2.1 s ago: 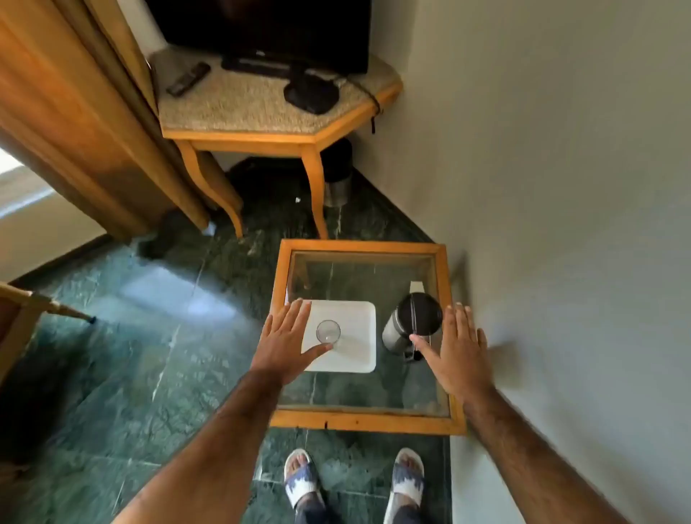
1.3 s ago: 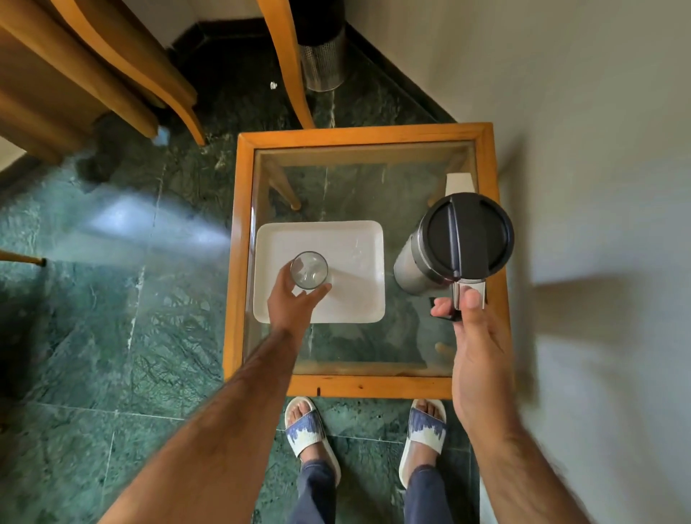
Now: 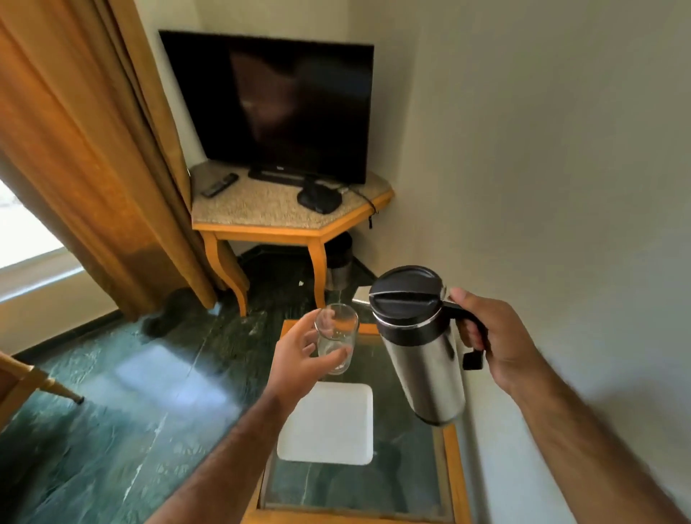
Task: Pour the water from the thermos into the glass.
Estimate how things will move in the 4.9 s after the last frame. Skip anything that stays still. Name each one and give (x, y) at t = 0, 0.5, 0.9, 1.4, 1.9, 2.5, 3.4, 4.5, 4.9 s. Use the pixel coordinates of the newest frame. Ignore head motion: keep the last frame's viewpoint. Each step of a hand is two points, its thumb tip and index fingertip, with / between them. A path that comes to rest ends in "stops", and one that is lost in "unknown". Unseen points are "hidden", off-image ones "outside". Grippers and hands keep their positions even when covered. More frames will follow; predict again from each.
clear drinking glass: (337, 338) (313, 316) (302, 321) (300, 318) (302, 295) (308, 269) (307, 281) (300, 291) (293, 298)
steel thermos with black lid and handle: (419, 348) (432, 318) (443, 300) (460, 265) (468, 219) (498, 166) (488, 165) (502, 192) (500, 199)
left hand: (349, 350)/(336, 316) (333, 327)/(313, 281) (323, 334)/(302, 286) (319, 331)/(300, 283) (324, 295)/(302, 254) (328, 275)/(304, 234) (327, 287)/(295, 240) (322, 298)/(289, 249) (317, 300)/(281, 257)
right hand: (455, 289)/(477, 332) (385, 207)/(442, 239) (332, 168)/(404, 188) (302, 167)/(373, 159) (296, 113)/(372, 90) (286, 32)/outside (284, 30)/outside (274, 52)/outside (271, 52)/outside

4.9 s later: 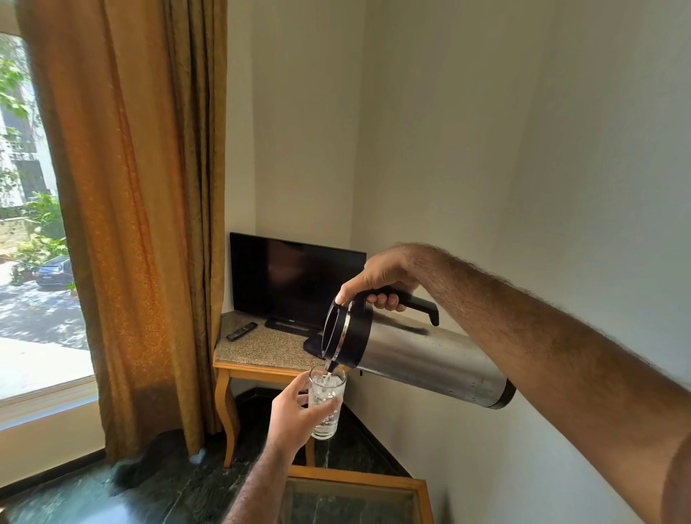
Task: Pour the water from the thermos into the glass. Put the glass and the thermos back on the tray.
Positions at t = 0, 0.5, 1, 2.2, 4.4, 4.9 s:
clear drinking glass: (326, 402) (328, 403) (326, 407) (325, 397) outside outside
steel thermos with black lid and handle: (417, 354) (419, 356) (417, 358) (394, 394) hidden outside
left hand: (340, 402)/(325, 377) (342, 405)/(327, 379) (340, 407)/(324, 380) (338, 399)/(320, 370) outside outside
right hand: (340, 304)/(372, 297) (340, 306)/(374, 298) (340, 307)/(373, 298) (405, 278)/(415, 336) unknown

